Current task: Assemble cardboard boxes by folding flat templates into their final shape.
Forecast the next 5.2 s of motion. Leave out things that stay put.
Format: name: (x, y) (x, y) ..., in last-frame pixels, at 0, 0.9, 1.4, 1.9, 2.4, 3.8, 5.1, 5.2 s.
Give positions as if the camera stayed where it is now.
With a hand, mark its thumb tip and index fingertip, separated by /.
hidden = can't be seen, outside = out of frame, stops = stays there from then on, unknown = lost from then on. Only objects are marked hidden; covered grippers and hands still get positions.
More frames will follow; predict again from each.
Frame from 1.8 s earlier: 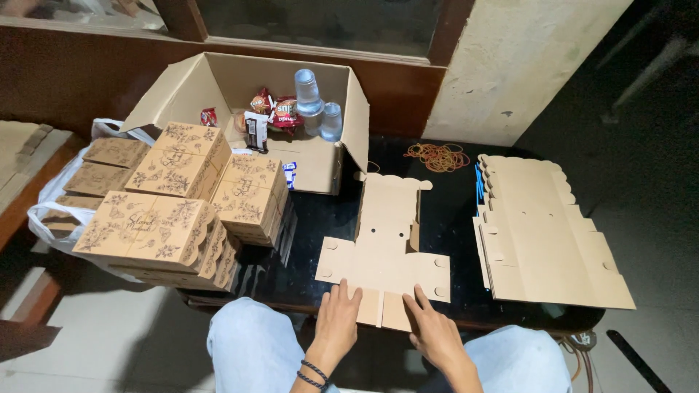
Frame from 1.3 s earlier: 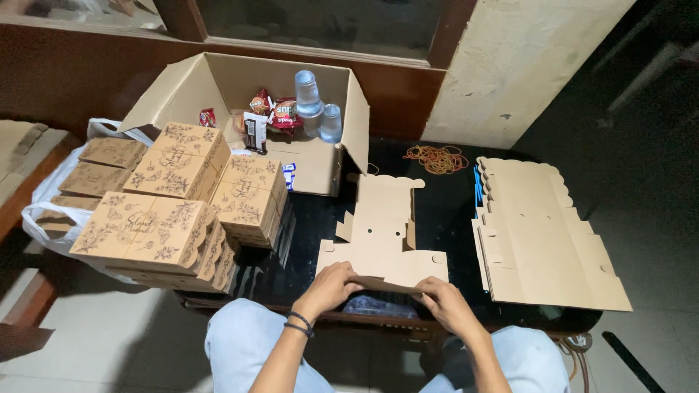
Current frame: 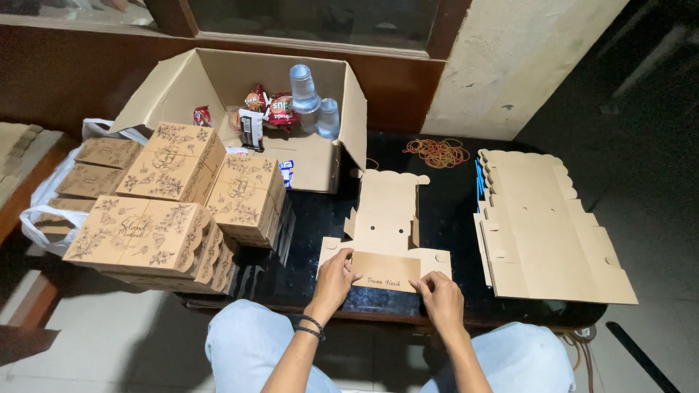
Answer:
right hand: (412, 281)/(426, 292) (344, 320)/(358, 286) (347, 312)/(366, 280) (379, 308)/(402, 281) (400, 303)/(424, 283) (376, 216)/(391, 200) (420, 206)/(430, 202) (422, 207)/(429, 196)

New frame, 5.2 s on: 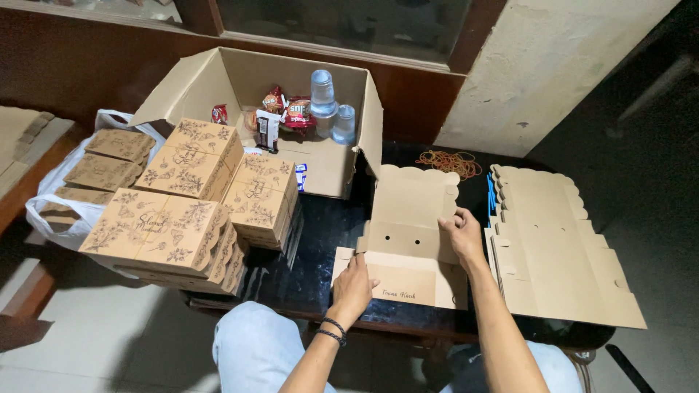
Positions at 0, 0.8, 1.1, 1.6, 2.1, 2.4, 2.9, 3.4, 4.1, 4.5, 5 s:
brown cardboard box template: (406, 242) (411, 274) (409, 276) (404, 290) (401, 296) (402, 295) (401, 297) (396, 297) (394, 299) (396, 301) (399, 284)
left hand: (377, 282)/(363, 257) (370, 279)/(368, 261) (372, 279)/(369, 265) (405, 311)/(395, 276) (413, 318)/(400, 280) (412, 319)/(400, 281) (410, 320)/(399, 285) (408, 317)/(398, 284) (403, 317)/(395, 287) (404, 316)/(397, 286) (401, 293)/(394, 265)
right hand: (440, 219)/(447, 209) (442, 268)/(448, 258) (441, 278)/(442, 258) (436, 304)/(427, 287) (454, 286)/(446, 275) (438, 277)/(442, 275) (425, 273)/(438, 259) (396, 271)/(400, 259) (373, 271)/(373, 255) (359, 270)/(356, 255) (506, 263)/(499, 248)

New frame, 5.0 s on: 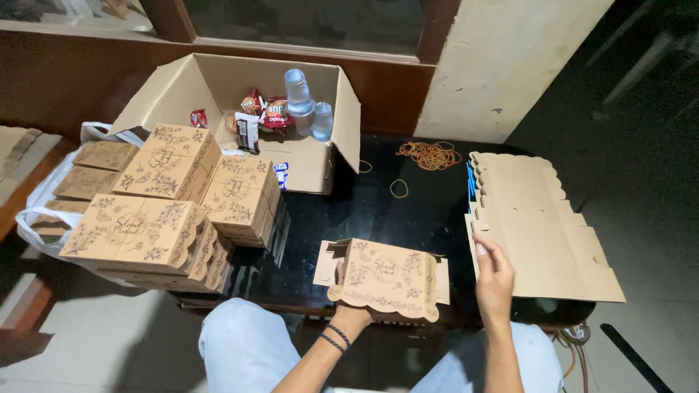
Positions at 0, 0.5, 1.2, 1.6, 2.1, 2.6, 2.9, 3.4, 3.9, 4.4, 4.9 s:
brown cardboard box template: (384, 277) (393, 254) (394, 241) (389, 245) (386, 253) (386, 252) (386, 252) (385, 253) (385, 246) stops
left hand: (386, 285)/(379, 259) (370, 275)/(380, 260) (383, 291)/(372, 258) (349, 281)/(337, 253) (366, 286)/(363, 281) (360, 284)/(360, 275) (374, 300)/(366, 280) (348, 278)/(350, 282) (409, 317)/(407, 292) (416, 315)/(401, 287) (411, 301)/(398, 277)
right hand: (482, 249)/(475, 235) (466, 259)/(471, 249) (417, 287)/(423, 264) (426, 281)/(424, 269) (407, 292)/(402, 293) (402, 306)/(405, 302) (399, 302)/(403, 307) (403, 297)/(401, 291) (425, 284)/(419, 285) (425, 285)/(422, 284) (423, 283)/(427, 296)

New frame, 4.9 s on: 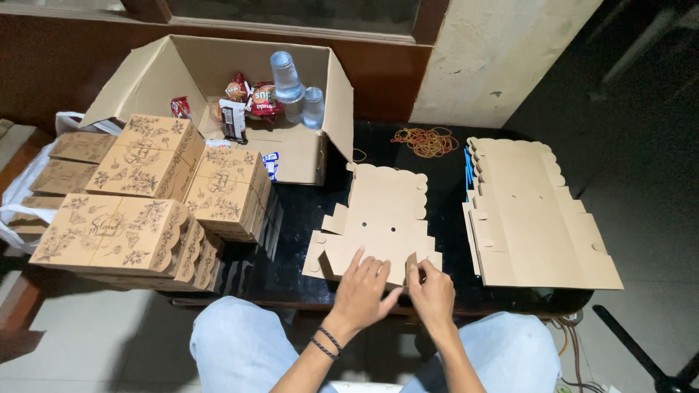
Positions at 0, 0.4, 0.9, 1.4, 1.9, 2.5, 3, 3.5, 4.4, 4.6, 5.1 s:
brown cardboard box template: (380, 233) (373, 226) (372, 223) (371, 223) (370, 223) (370, 223) (369, 223) (369, 224) (372, 226) stops
left hand: (403, 288)/(389, 263) (399, 271)/(395, 269) (405, 279)/(400, 270) (404, 279)/(403, 265) (404, 279)/(403, 265) (405, 280)/(403, 266) (405, 278)/(404, 265) (406, 280)/(405, 263) (412, 294)/(415, 278) (407, 304)/(419, 294) (307, 255)/(304, 240)
right hand: (415, 268)/(419, 281) (434, 257)/(444, 254) (418, 265)/(416, 275) (418, 263)/(413, 274) (419, 264)/(412, 273) (413, 265)/(409, 274) (410, 265)/(405, 275) (412, 264)/(404, 274) (408, 263)/(409, 279) (416, 266)/(421, 281) (427, 270)/(433, 280)

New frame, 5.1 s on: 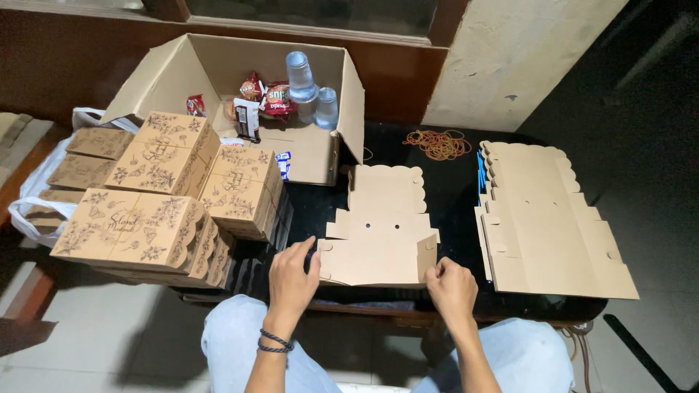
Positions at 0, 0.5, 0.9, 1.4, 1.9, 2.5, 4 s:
brown cardboard box template: (382, 231) (383, 232) (383, 233) (382, 234) (385, 235) (398, 234) (400, 236)
left hand: (317, 253)/(314, 238) (318, 257)/(302, 256) (344, 261)/(329, 249) (356, 265)/(349, 255) (342, 266)/(323, 262) (350, 264)/(348, 271) (368, 273)/(363, 285)
right hand: (436, 272)/(441, 283) (415, 264)/(425, 262) (344, 310)/(351, 298) (352, 303)/(348, 288) (365, 295)/(359, 281) (383, 290)/(369, 276) (374, 290)/(373, 278)

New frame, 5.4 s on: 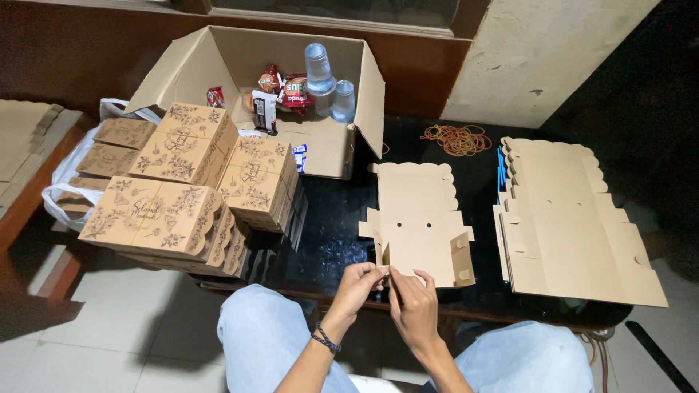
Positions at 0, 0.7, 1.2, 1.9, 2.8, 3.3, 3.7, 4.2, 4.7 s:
left hand: (386, 268)/(382, 281) (383, 268)/(379, 280) (386, 269)/(384, 276) (386, 271)/(383, 281) (387, 269)/(387, 278) (386, 268)/(389, 271) (382, 263)/(379, 282) (369, 260)/(361, 270) (367, 259)/(361, 275)
right hand: (394, 285)/(390, 267) (394, 284)/(390, 270) (395, 285)/(391, 269) (394, 286)/(390, 272) (393, 284)/(391, 271) (394, 284)/(391, 270) (390, 291)/(385, 271) (424, 272)/(430, 256) (446, 277)/(460, 293)

